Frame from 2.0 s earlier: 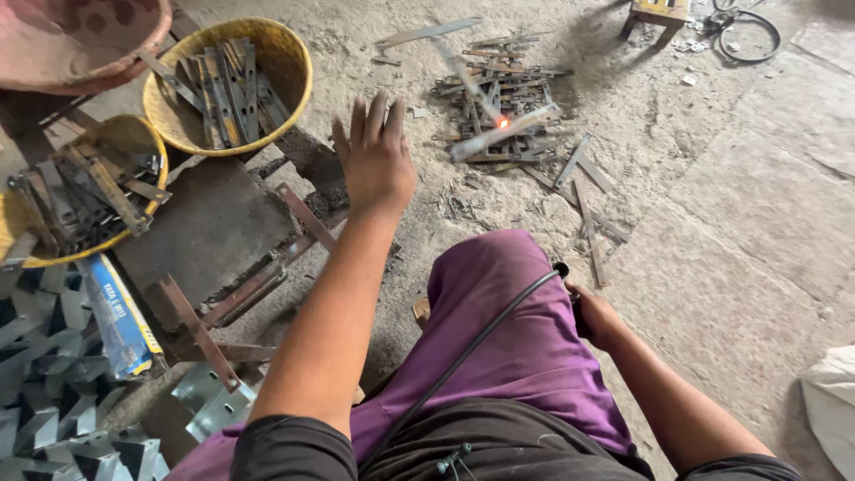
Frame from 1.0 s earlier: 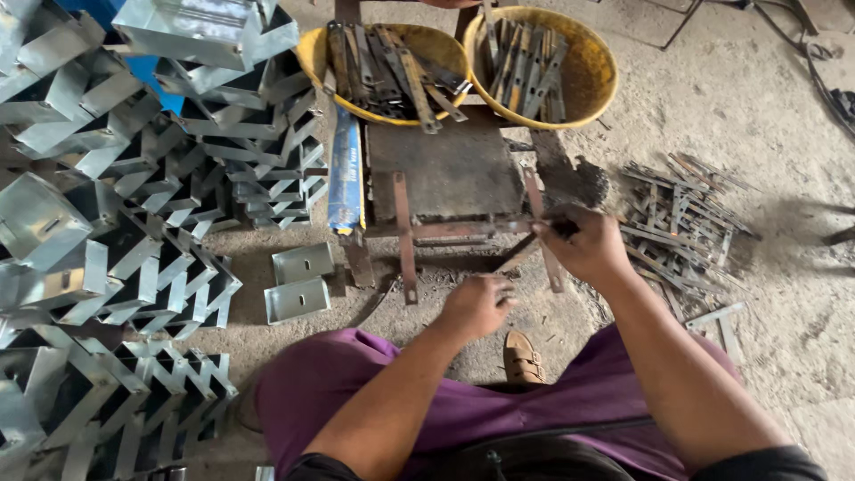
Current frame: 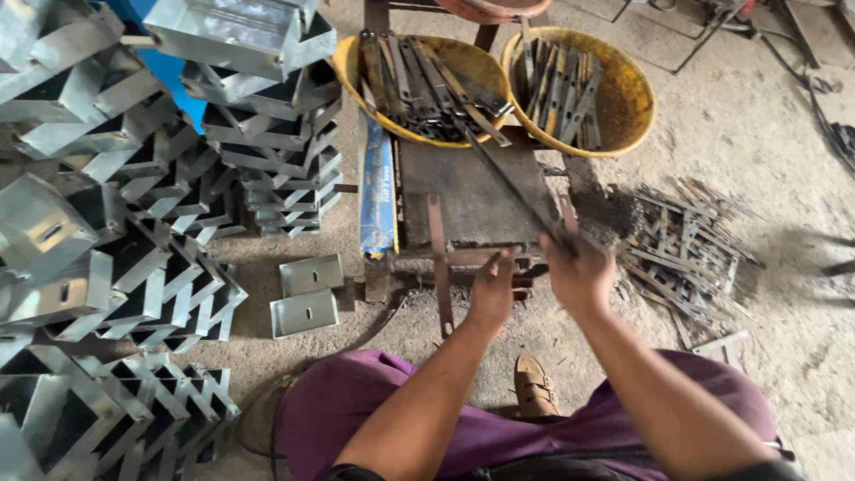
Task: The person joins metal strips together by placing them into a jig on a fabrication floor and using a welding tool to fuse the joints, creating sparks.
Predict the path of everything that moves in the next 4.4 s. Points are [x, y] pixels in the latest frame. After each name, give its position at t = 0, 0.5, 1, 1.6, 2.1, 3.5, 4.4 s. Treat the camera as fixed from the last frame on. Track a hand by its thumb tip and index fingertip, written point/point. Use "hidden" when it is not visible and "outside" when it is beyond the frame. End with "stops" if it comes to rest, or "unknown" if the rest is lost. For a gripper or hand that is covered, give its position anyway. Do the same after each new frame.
dark grey metal strip: hidden [479, 238] [450, 241] [452, 245] [452, 247] [451, 255] [449, 245]
rusty yellowish metal strip: [514, 191] [538, 270] [597, 260] [606, 263] [585, 265] [583, 261] [602, 237]
left hand: [511, 250]/[517, 250] [500, 273]/[501, 276] [463, 282]/[442, 261] [466, 282]/[443, 260] [471, 289]/[450, 272] [437, 254]/[410, 251] [464, 269]/[448, 265]
right hand: [546, 235]/[553, 247] [581, 305]/[573, 299] [589, 313]/[582, 301] [593, 324]/[579, 301] [588, 311]/[582, 293] [592, 307]/[588, 285] [603, 276]/[603, 260]

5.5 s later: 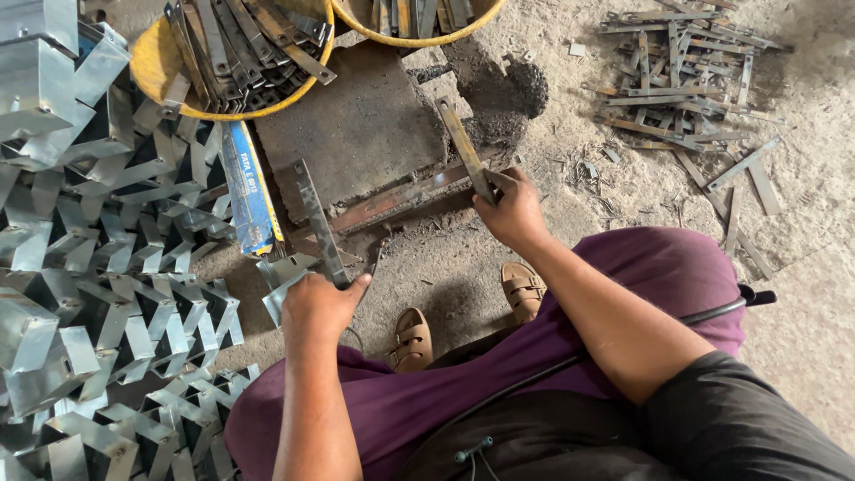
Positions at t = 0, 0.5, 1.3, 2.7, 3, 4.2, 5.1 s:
dark grey metal strip: [321, 224] [325, 229] [335, 217] [333, 241] stops
rusty yellowish metal strip: [468, 155] [467, 157] [472, 170] [480, 145] [483, 149] [474, 164] [474, 175]
slotted metal strip: hidden hidden hidden outside outside [431, 0] [493, 212]
left hand: [369, 278]/[326, 294] [360, 270]/[326, 296] [370, 263]/[337, 276] outside outside/[414, 13] [416, 58]/[411, 61] [456, 293]/[452, 285]
right hand: [478, 199]/[487, 173] [478, 201]/[486, 175] [491, 240]/[508, 234] [477, 207]/[480, 194] [473, 212]/[480, 195] [473, 227]/[476, 203] [529, 159]/[507, 184]

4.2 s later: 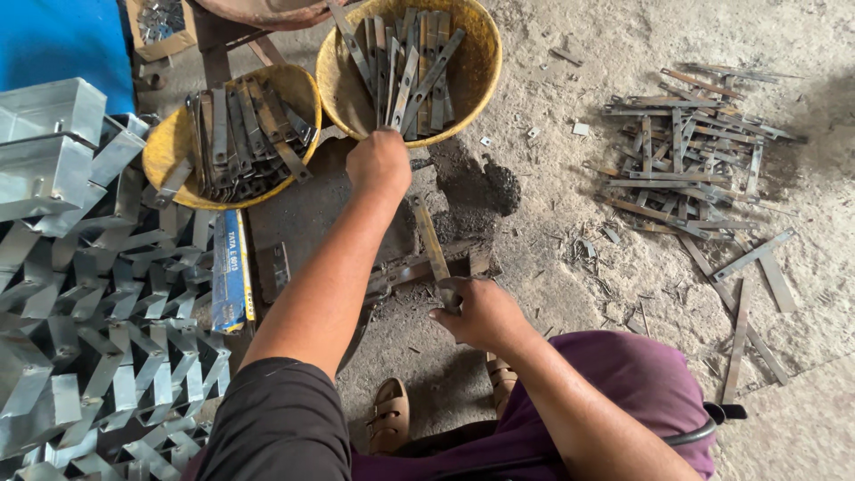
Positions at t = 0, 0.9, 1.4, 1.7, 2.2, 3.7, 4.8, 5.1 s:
dark grey metal strip: [282, 274] [282, 274] [282, 274] [282, 274] [282, 274] [282, 274] [312, 333] [314, 333]
rusty yellowish metal strip: [434, 251] [415, 277] [415, 277] [415, 277] [415, 277] [415, 277] [415, 277] [437, 274]
slotted metal strip: [402, 91] [449, 303] [416, 332] [400, 368] [411, 380] [386, 265] [386, 286] [381, 287]
left hand: [389, 143]/[386, 145] [411, 387]/[413, 374] [387, 371]/[371, 366] [379, 378]/[373, 365] [382, 383]/[388, 384] [389, 275]/[388, 256] [349, 320]/[349, 280] [343, 321]/[335, 279]
right hand: [433, 315]/[441, 287] [483, 252]/[464, 274] [447, 314]/[455, 309] [407, 380]/[427, 356] [406, 409]/[428, 378] [502, 240]/[505, 234] [471, 272]/[472, 249] [444, 277]/[412, 238]

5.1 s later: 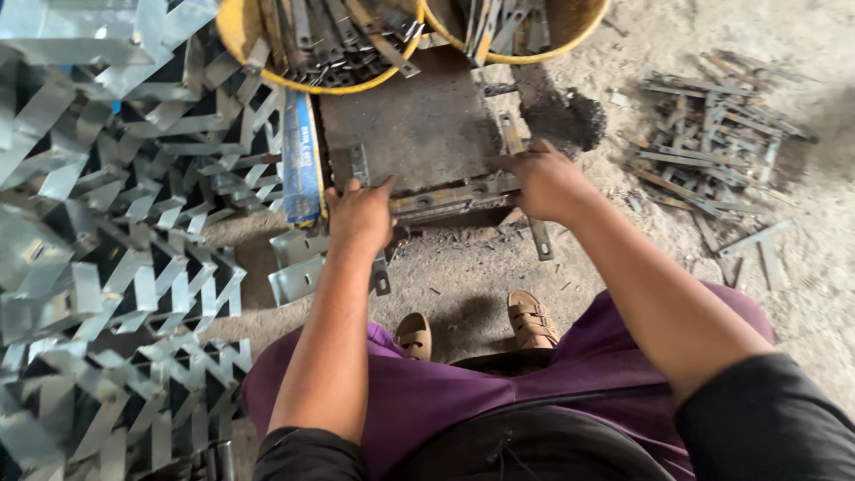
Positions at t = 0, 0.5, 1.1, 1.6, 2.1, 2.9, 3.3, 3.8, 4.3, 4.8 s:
dark grey metal strip: [370, 220] [371, 217] [353, 205] stops
rusty yellowish metal strip: [526, 187] [527, 195] [508, 178] stops
slotted metal strip: [438, 198] [440, 200] [411, 200] [424, 184] stops
welding electrode holder with cable: hidden hidden hidden hidden [795, 186] [595, 225] [599, 219] stops
left hand: [392, 221]/[395, 176] [390, 217]/[397, 175] [437, 240]/[434, 191] [442, 232]/[438, 186] [438, 234]/[429, 181] stops
right hand: [512, 200]/[490, 154] [505, 204]/[491, 165] [748, 291]/[792, 296] [724, 313]/[701, 309] [825, 172]/[803, 168] [571, 246]/[599, 217] [572, 241]/[603, 210] [571, 237]/[598, 214] [572, 240]/[606, 209] [571, 244]/[596, 214]

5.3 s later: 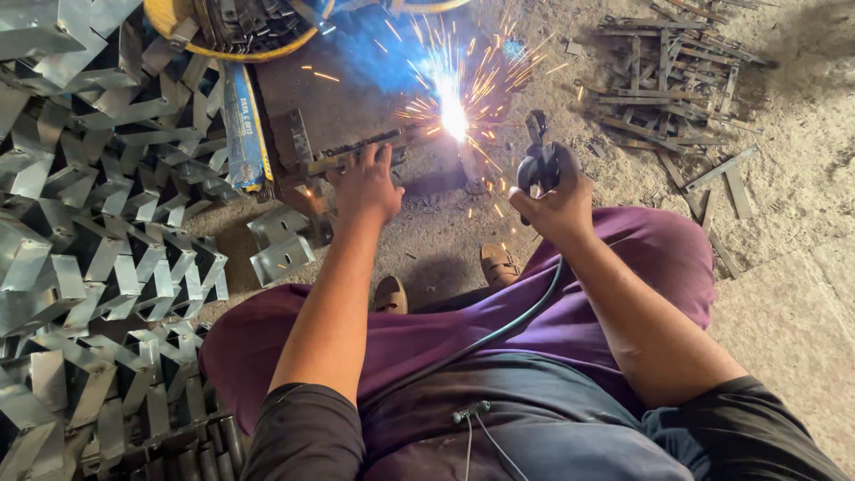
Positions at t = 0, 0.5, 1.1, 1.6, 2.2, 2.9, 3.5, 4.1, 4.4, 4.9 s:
welding electrode holder with cable: [538, 160] [539, 160] [409, 204] [303, 265] [299, 265] [301, 262] [295, 260] [297, 259] [293, 260] [437, 99]
left hand: [401, 192]/[383, 144] [400, 191]/[383, 144] [394, 183]/[365, 146] [393, 198]/[378, 145] [401, 199]/[389, 147] [405, 195]/[391, 143] [407, 191]/[394, 145] [399, 194]/[385, 148] stops
right hand: [517, 191]/[537, 154] [516, 188]/[537, 160] [418, 218]/[419, 175] [330, 278]/[294, 259] [320, 276]/[286, 260] [322, 276]/[288, 254] [310, 274]/[285, 249] [313, 277]/[288, 247] [312, 273]/[284, 250] [443, 119]/[435, 124]

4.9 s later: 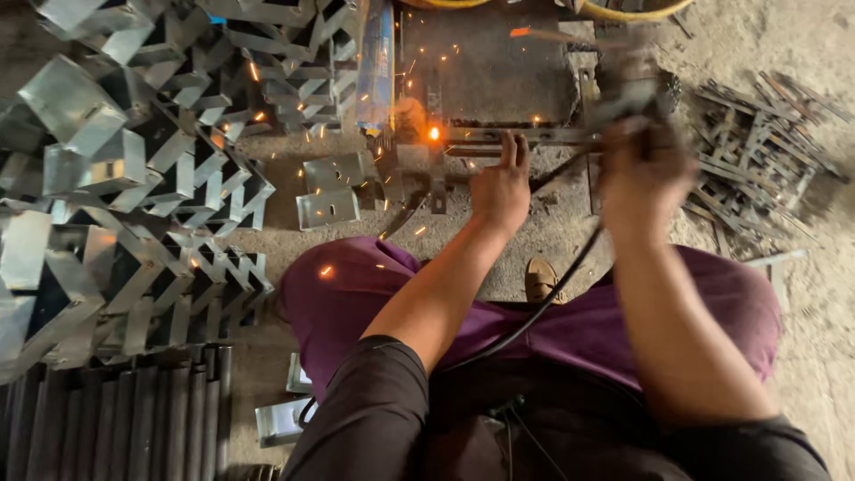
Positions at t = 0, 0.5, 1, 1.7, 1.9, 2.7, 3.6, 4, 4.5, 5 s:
dark grey metal strip: [436, 144] [424, 147] [548, 152] [538, 160] [554, 163] [551, 165] [548, 160] [545, 161] [553, 143] [564, 117]
rusty yellowish metal strip: [592, 140] [581, 153] [585, 15] [505, 23] [531, 20] [529, 27] [522, 27] [520, 28] [513, 27] [635, 78]
slotted metal strip: [513, 135] [498, 145] [546, 87] [510, 62] [533, 57] [532, 57] [528, 59] [526, 58] [518, 57] [579, 92]
welding electrode holder with cable: [633, 100] [737, 195] [693, 170] [596, 185] [602, 181] [599, 175] [597, 171] [592, 172] [604, 175] [681, 173]
left hand: [512, 179]/[516, 135] [500, 140]/[499, 144] [529, 103]/[530, 93] [504, 93]/[497, 84] [520, 89]/[518, 78] [518, 86]/[517, 77] [515, 84]/[514, 76] [512, 82]/[510, 74] [502, 87]/[499, 81] [541, 99]/[538, 89]
right hand: [630, 121]/[615, 123] [786, 178]/[746, 175] [665, 188]/[694, 163] [566, 223]/[617, 169] [569, 222]/[621, 170] [566, 213]/[624, 164] [566, 213]/[623, 163] [564, 215]/[614, 163] [572, 211]/[610, 176] [648, 181]/[688, 162]

